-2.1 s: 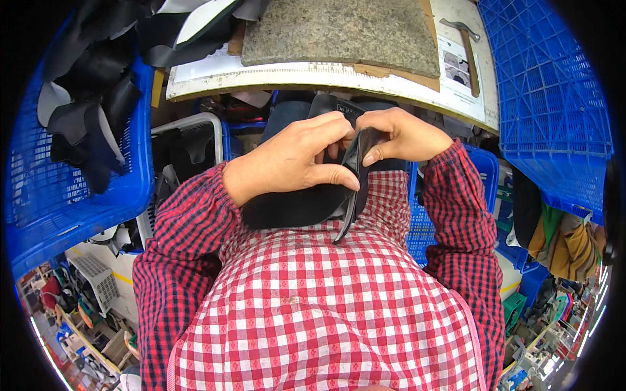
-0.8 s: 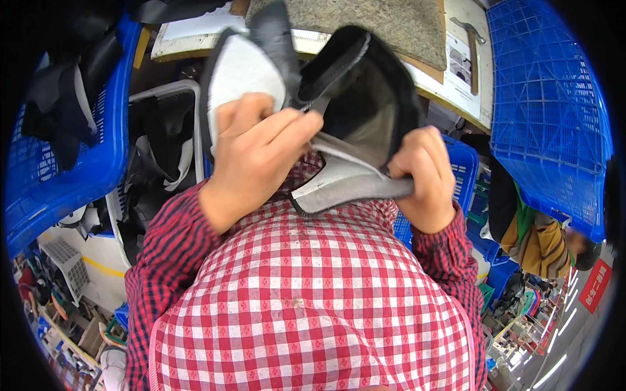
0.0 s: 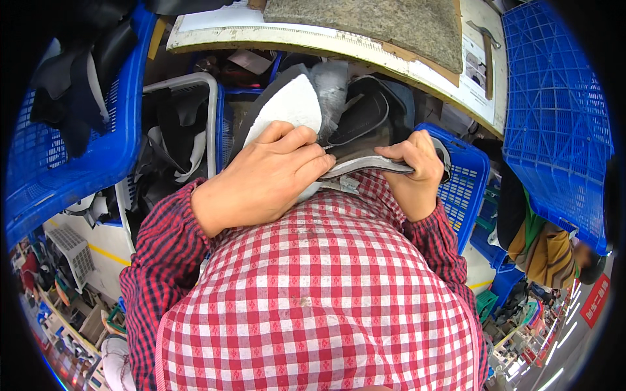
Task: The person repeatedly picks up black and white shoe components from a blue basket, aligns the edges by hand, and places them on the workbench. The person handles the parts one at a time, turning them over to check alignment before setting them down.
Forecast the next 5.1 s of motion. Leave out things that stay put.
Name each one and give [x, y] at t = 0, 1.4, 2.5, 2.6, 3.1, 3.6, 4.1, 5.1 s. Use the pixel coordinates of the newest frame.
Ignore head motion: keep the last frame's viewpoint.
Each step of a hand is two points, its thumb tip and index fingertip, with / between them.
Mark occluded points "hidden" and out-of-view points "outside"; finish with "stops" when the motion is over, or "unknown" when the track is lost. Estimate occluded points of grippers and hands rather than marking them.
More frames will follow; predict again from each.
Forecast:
black shoe upper with white lining: [328, 132] [338, 146] [322, 134] [315, 130] [325, 136] [324, 142] [326, 143] [337, 148]
left hand: [310, 178]/[327, 163] [321, 186]/[325, 182] [303, 168]/[319, 158] [291, 169]/[307, 163] [309, 120]/[316, 115] [313, 120]/[320, 116] [317, 123]/[323, 118] [307, 150]/[310, 142]
right hand: [378, 161]/[381, 151] [373, 101]/[380, 107] [331, 129]/[326, 117] [324, 137]/[323, 119] [344, 133]/[350, 121] [342, 139]/[347, 128] [345, 133]/[356, 118] [380, 144]/[387, 124]

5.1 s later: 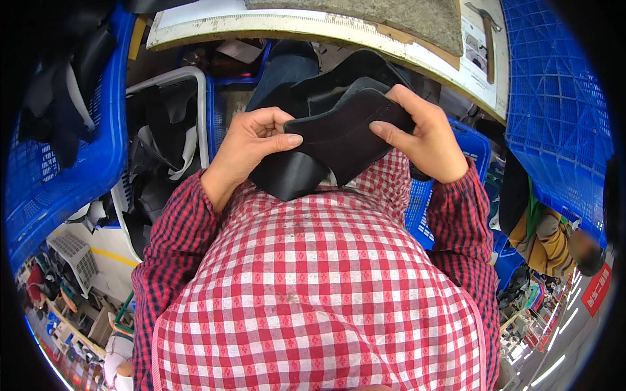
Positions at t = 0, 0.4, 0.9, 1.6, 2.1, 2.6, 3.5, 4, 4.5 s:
left hand: [297, 140]/[299, 131] [333, 138]/[335, 132] [329, 94]/[337, 94] [328, 98]/[336, 92] [323, 91]/[324, 91] [335, 92]/[341, 85] [334, 104]/[347, 98] [346, 135]/[347, 126] [342, 132]/[334, 127]
right hand: [374, 131]/[381, 109] [368, 128]/[373, 106] [359, 124]/[369, 105] [357, 121]/[373, 106] [352, 135]/[367, 110] [352, 128]/[376, 104] [357, 125]/[373, 106] [361, 123]/[377, 119] [360, 116]/[366, 107]

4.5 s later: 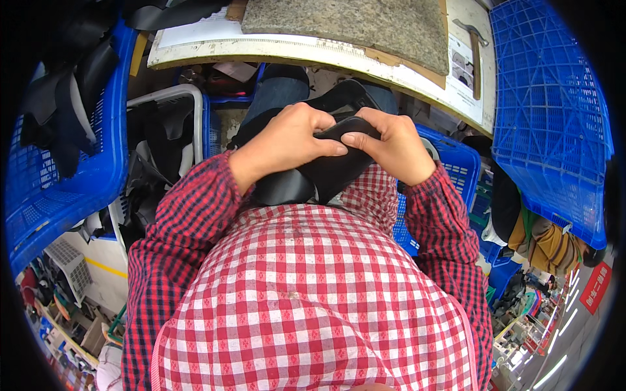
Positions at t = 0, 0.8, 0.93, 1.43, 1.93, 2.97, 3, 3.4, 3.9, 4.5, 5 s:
black shoe upper with white lining: [318, 164] [322, 159] [321, 159] [326, 164] [319, 165] [322, 169] [322, 169] [325, 164] [327, 163] [330, 168] [316, 169]
left hand: [333, 153]/[326, 148] [327, 150]/[322, 143] [326, 151]/[325, 139] [332, 150]/[329, 127] [320, 146]/[329, 141] [326, 147]/[330, 147] [326, 147]/[330, 146] [334, 161]/[334, 150] [343, 153]/[342, 149] [350, 157]/[351, 148] [336, 150]/[340, 152]
right hand: [350, 138]/[355, 129] [369, 142]/[371, 139] [374, 144]/[374, 141] [354, 156]/[360, 132] [350, 155]/[353, 135] [348, 148]/[356, 137] [348, 148]/[356, 137] [344, 149]/[353, 127] [352, 158]/[360, 140] [383, 156]/[380, 139] [379, 151]/[378, 140]

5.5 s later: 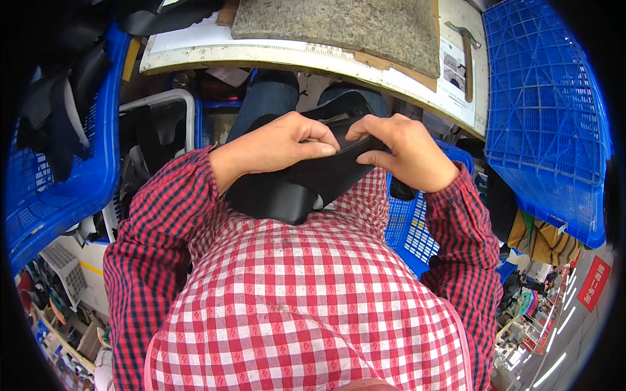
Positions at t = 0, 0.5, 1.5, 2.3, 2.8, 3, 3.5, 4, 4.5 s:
black shoe upper with white lining: [305, 168] [318, 169] [309, 168] [313, 170] [318, 170] [317, 169] [310, 169] [313, 167] [316, 172]
left hand: [332, 150]/[334, 154] [330, 148]/[326, 149] [330, 153]/[337, 150] [331, 153]/[336, 154] [332, 151]/[332, 150] [328, 150]/[331, 150] [312, 149]/[320, 148] [311, 154]/[323, 146] [314, 157]/[326, 146]
right hand: [360, 157]/[355, 137] [347, 157]/[349, 139] [350, 163]/[338, 147] [356, 156]/[359, 141] [348, 156]/[351, 145] [349, 157]/[350, 147] [349, 160]/[348, 145] [349, 153]/[353, 142] [353, 160]/[350, 144]

